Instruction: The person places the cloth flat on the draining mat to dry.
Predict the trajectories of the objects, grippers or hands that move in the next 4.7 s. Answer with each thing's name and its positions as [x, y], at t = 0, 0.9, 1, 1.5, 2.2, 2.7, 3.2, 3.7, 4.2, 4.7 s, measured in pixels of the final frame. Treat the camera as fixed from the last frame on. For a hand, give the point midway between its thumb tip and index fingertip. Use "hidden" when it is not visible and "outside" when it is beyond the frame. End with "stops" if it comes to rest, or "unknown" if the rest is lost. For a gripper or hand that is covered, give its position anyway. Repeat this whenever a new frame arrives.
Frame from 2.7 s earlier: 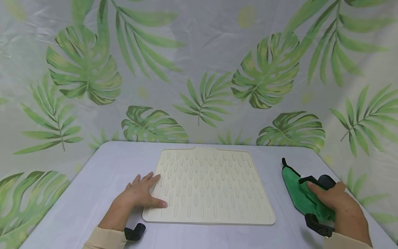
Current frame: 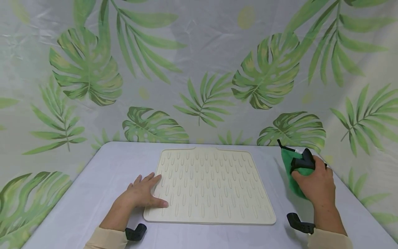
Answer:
green cloth with black trim: [298, 170] [288, 158] [287, 158] [283, 157] [275, 157] [267, 157] [260, 158] [253, 159] [243, 162] [234, 165]
right hand: [307, 163] [299, 153] [298, 153] [293, 153] [285, 151] [277, 151] [270, 152] [263, 153] [253, 157] [244, 160]

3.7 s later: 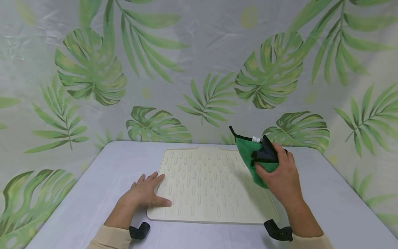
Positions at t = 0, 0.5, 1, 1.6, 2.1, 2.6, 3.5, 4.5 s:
green cloth with black trim: [256, 158] [246, 161] [237, 165] [226, 170] [217, 174] [207, 184] [214, 184] [215, 183]
right hand: [266, 153] [256, 156] [247, 160] [236, 165] [227, 171] [217, 178] [227, 173] [233, 171]

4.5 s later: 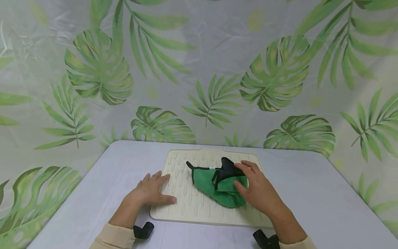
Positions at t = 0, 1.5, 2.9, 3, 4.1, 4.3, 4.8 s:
left hand: [176, 187] [207, 195] [200, 190] [198, 187] [196, 191] [197, 194] [194, 184]
right hand: [237, 173] [237, 182] [243, 181] [247, 179] [248, 182] [248, 180] [252, 184]

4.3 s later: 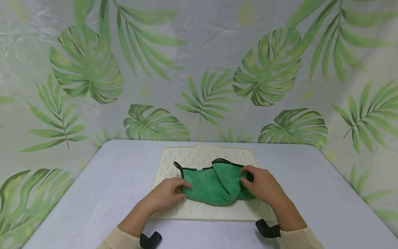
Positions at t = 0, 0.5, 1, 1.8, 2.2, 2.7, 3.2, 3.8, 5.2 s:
left hand: [192, 191] [189, 182] [187, 178] [182, 170] [188, 181] [183, 170] [184, 169] [185, 170] [178, 168]
right hand: [243, 175] [246, 180] [246, 176] [251, 172] [249, 175] [251, 167] [250, 171] [250, 176] [255, 180]

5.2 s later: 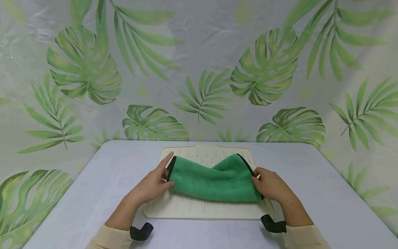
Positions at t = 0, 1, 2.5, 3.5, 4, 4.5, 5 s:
green cloth with black trim: [214, 182] [214, 185] [212, 190] [212, 185] stops
left hand: [177, 167] [180, 171] [182, 174] [178, 174] [176, 180] stops
right hand: [254, 179] [252, 178] [244, 169] [248, 171] [252, 178] [251, 174] [249, 173]

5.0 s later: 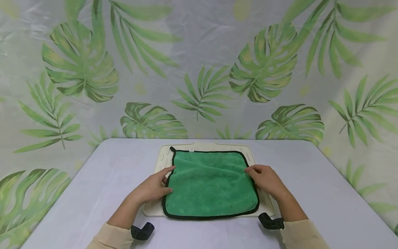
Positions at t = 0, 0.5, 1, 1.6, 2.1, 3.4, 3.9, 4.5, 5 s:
left hand: [177, 177] [179, 174] [182, 170] [180, 161] [181, 160] [180, 158] [180, 167] [179, 174] [184, 165]
right hand: [249, 171] [248, 171] [249, 166] [246, 165] [245, 161] [244, 159] [248, 176] [250, 178] [240, 165]

